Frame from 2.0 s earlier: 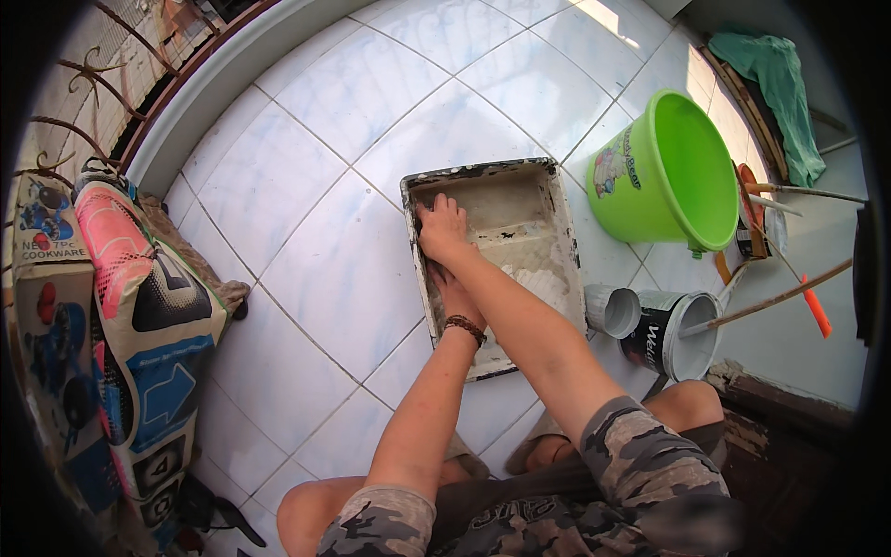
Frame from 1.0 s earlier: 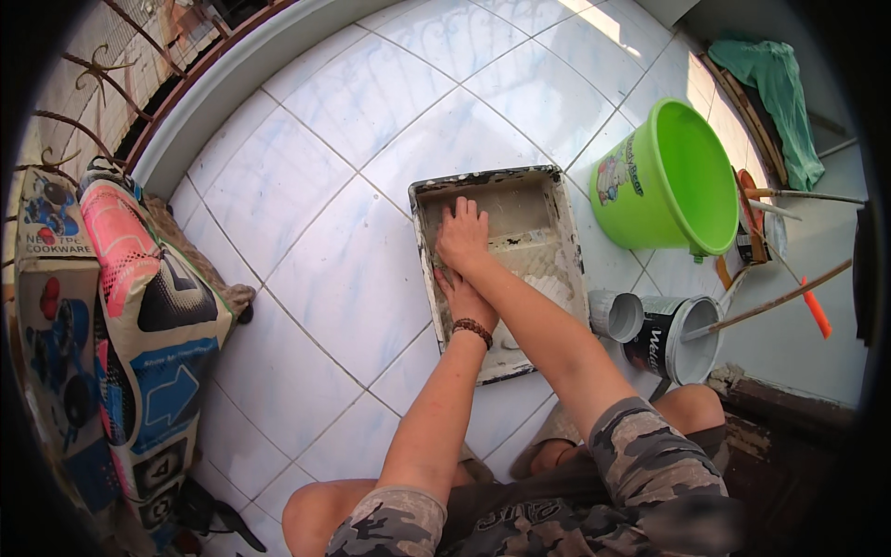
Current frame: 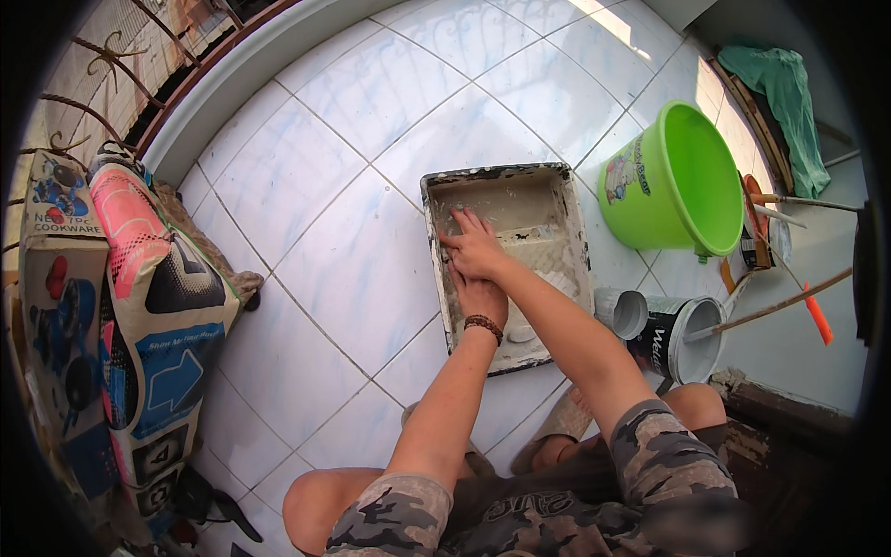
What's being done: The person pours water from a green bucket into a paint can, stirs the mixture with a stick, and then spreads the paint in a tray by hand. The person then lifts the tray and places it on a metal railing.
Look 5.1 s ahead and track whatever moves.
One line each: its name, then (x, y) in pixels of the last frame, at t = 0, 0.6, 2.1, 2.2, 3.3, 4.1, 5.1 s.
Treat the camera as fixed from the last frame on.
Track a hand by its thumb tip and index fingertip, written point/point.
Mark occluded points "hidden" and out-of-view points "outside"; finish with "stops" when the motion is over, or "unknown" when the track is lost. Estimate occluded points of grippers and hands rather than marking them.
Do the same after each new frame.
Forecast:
left hand: (495, 277)/(484, 247) (512, 298)/(489, 251) (509, 303)/(490, 264) stops
right hand: (449, 250)/(440, 234) (494, 232)/(500, 208) (513, 236)/(539, 215) (510, 237)/(537, 216) (501, 228)/(531, 212) (505, 228)/(533, 209) (502, 222)/(532, 204)

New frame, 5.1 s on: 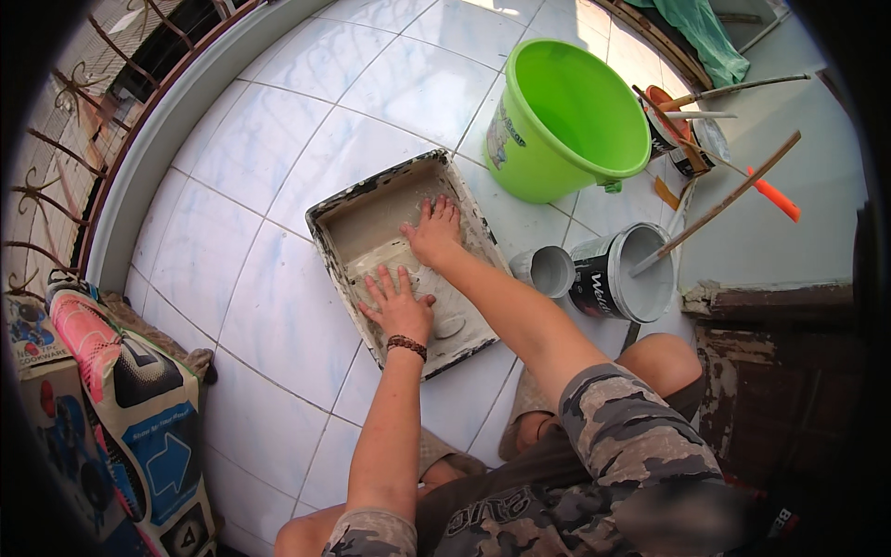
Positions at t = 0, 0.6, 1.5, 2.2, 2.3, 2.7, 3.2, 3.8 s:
left hand: (427, 301)/(397, 270) (426, 301)/(397, 269) (435, 297)/(406, 264) (442, 298)/(410, 264) (446, 303)/(412, 264) (439, 307)/(412, 273) (373, 331)/(341, 301) (369, 323)/(340, 298)
right hand: (401, 228)/(426, 199) (392, 208)/(418, 179) (379, 234)/(383, 203) (400, 235)/(403, 212) (397, 231)/(404, 205) (413, 208)/(421, 202) (397, 312)/(377, 287) (375, 318)/(361, 294)

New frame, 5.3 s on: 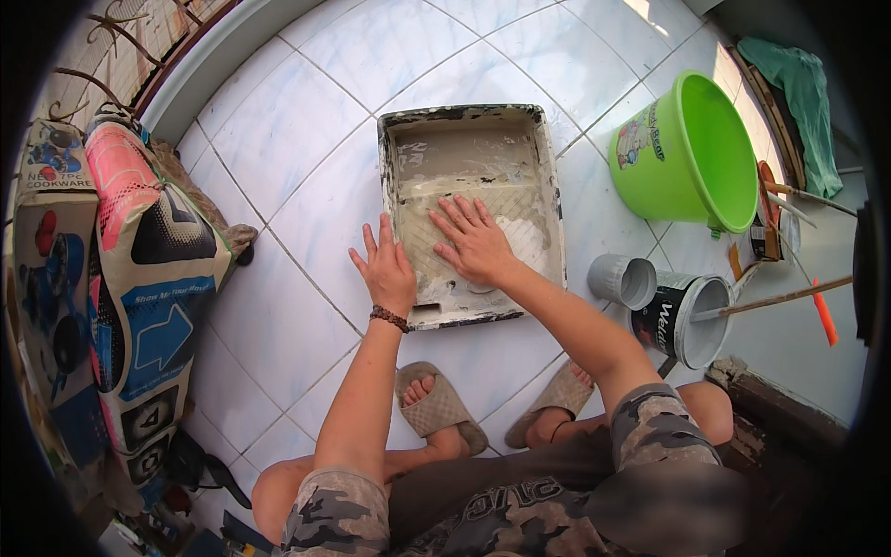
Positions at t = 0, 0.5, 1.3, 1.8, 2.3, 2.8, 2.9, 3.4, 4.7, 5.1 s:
paint-stained roller tray: (472, 213) (470, 205) (469, 197) (470, 195) (466, 195) (463, 185) (464, 183) (467, 182) (458, 183) (457, 184)
left hand: (409, 245)/(388, 216) (431, 253)/(418, 222) (484, 187)/(476, 167) (516, 179)/(514, 163) (476, 168)/(462, 139) (514, 217)/(520, 179) (526, 231)/(532, 190) (520, 244)/(535, 213) (473, 185)/(467, 153) (461, 192)/(470, 163)
right hand: (447, 231)/(455, 193) (463, 207)/(474, 172) (550, 213)/(560, 199) (546, 219)/(558, 198) (541, 219)/(553, 196) (540, 202)/(539, 196) (545, 203)/(545, 194) (548, 203)/(548, 195) (538, 198)/(532, 213) (536, 191)/(529, 208)

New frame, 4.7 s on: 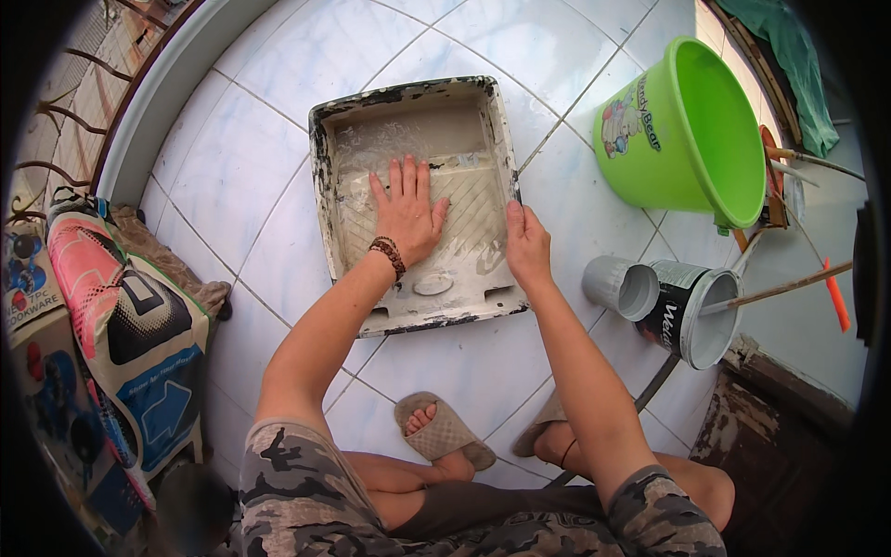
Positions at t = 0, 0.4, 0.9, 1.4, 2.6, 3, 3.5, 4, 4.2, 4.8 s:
paint-stained roller tray: (419, 205) (418, 206) (413, 206) (406, 208) (408, 212) (405, 210) (394, 207) (390, 211) stops
left hand: (438, 200)/(427, 164) (425, 213)/(430, 177) (427, 228)/(425, 208) (332, 246)/(324, 233) (340, 248)/(347, 244) (346, 269)/(347, 258) (343, 288)/(340, 275) (341, 290)/(336, 277) (344, 289)/(338, 276) (341, 279)/(338, 269)
right hand: (512, 205)/(509, 220) (509, 199)/(505, 215) (507, 205)/(508, 221) (498, 211)/(503, 225) (380, 276)/(385, 225) (430, 255)/(449, 210) (435, 257)/(467, 219) (446, 252)/(485, 220) (409, 276)/(442, 234) (470, 264)/(493, 239)

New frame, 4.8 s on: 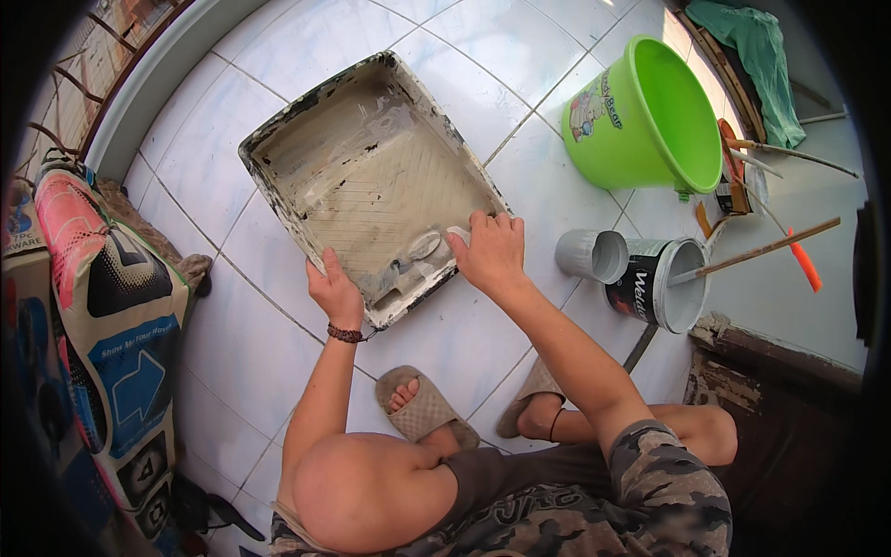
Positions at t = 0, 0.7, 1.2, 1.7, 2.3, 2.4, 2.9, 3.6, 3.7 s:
left hand: (329, 247)/(325, 240) (334, 230)/(333, 229) stops
right hand: (452, 237)/(473, 214) (459, 239)/(469, 195) (464, 235)/(480, 188) (467, 241)/(477, 194) (431, 280)/(431, 253) (399, 318)/(397, 295) (407, 306)/(404, 293) stops

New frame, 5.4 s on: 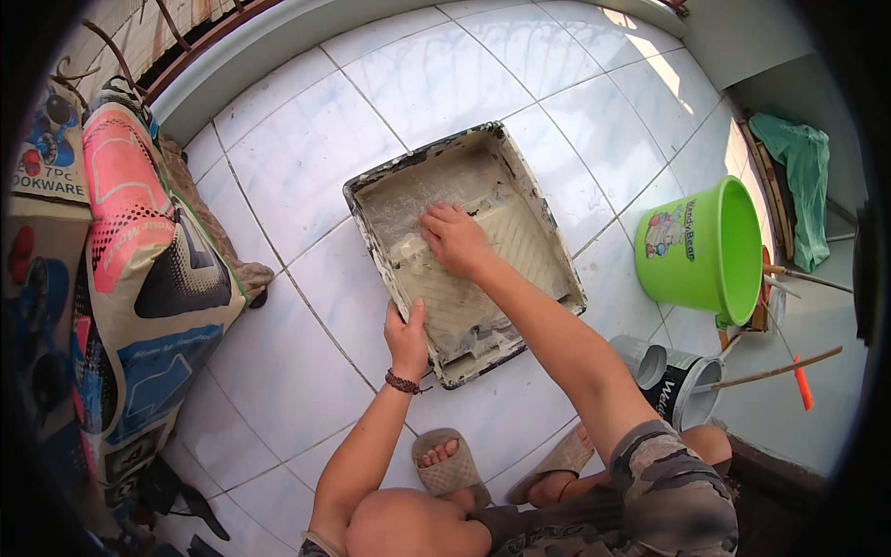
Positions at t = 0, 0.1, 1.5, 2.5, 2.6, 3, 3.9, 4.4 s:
right hand: (413, 231)/(412, 207) (444, 231)/(440, 218) unknown

